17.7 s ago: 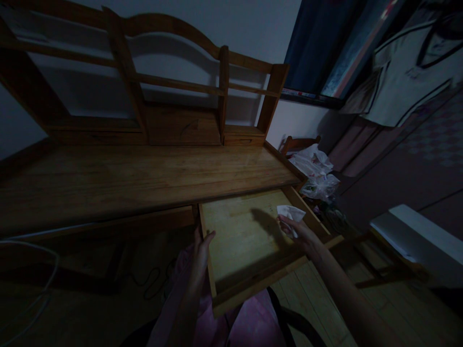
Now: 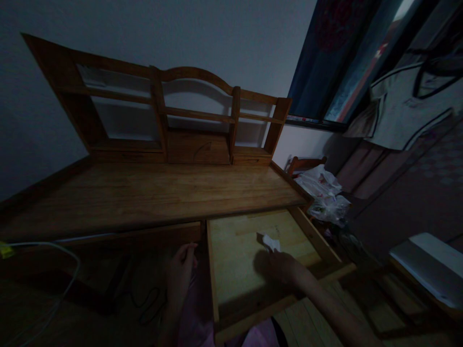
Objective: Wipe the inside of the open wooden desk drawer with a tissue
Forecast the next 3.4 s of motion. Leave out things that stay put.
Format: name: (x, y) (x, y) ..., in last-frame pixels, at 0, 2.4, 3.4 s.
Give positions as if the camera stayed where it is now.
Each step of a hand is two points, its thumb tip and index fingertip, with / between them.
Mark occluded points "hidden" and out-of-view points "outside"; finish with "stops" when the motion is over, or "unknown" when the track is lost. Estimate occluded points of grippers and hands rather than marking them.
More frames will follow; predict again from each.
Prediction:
white tissue: (271, 242) (286, 229) (227, 234)
right hand: (271, 266)/(269, 267) (289, 245)/(282, 242) (225, 259)/(226, 241)

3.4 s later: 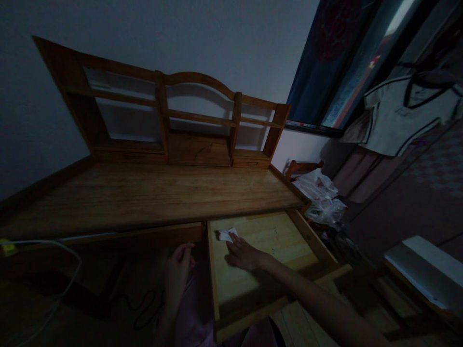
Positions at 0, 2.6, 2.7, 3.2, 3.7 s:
white tissue: (227, 235) (275, 242) (269, 241) (232, 240) (223, 259)
right hand: (225, 259)/(226, 242) (270, 259)/(269, 259) (264, 261)/(262, 261) (232, 265)/(231, 257) (233, 286)/(225, 285)

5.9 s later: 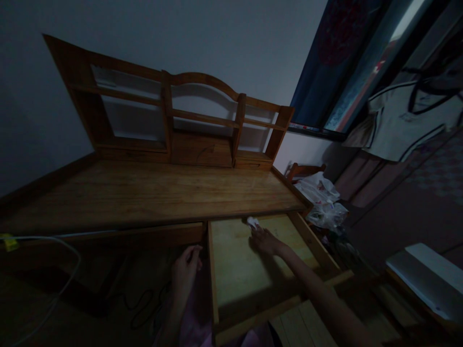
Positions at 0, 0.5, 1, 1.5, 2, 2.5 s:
white tissue: (253, 223) (243, 223) (233, 224) (223, 257) (280, 220) (285, 241)

